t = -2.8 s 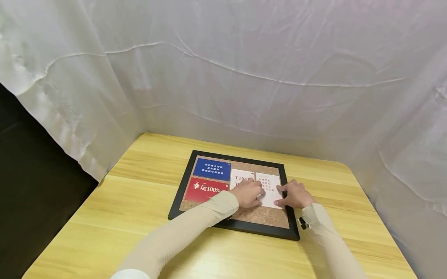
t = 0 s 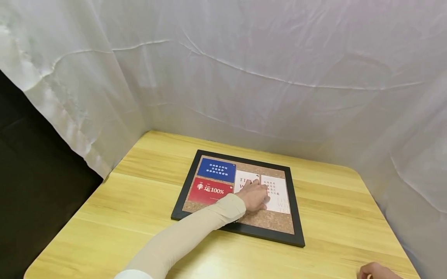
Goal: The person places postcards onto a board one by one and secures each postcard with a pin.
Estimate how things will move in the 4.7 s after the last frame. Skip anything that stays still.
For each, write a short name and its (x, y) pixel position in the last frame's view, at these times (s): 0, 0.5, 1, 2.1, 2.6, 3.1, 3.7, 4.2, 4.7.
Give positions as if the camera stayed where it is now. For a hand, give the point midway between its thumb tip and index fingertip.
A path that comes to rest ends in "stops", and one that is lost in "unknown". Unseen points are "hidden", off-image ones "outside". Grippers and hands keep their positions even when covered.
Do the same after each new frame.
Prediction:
small metal thumbtack: hidden hidden hidden (331, 219) (317, 199) (307, 185) (298, 177) (287, 178) (283, 180)

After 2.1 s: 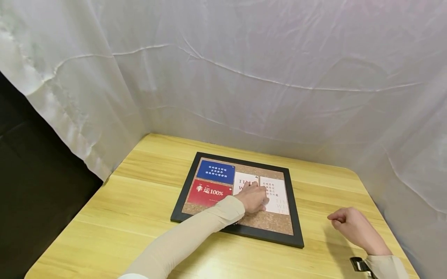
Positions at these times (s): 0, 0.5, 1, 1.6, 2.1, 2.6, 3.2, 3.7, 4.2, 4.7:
small metal thumbtack: (329, 219) (315, 200) (306, 186) (296, 178) (286, 179) (282, 181) stops
right hand: (330, 219) (316, 201) (306, 187) (297, 178) (288, 179) (285, 182) stops

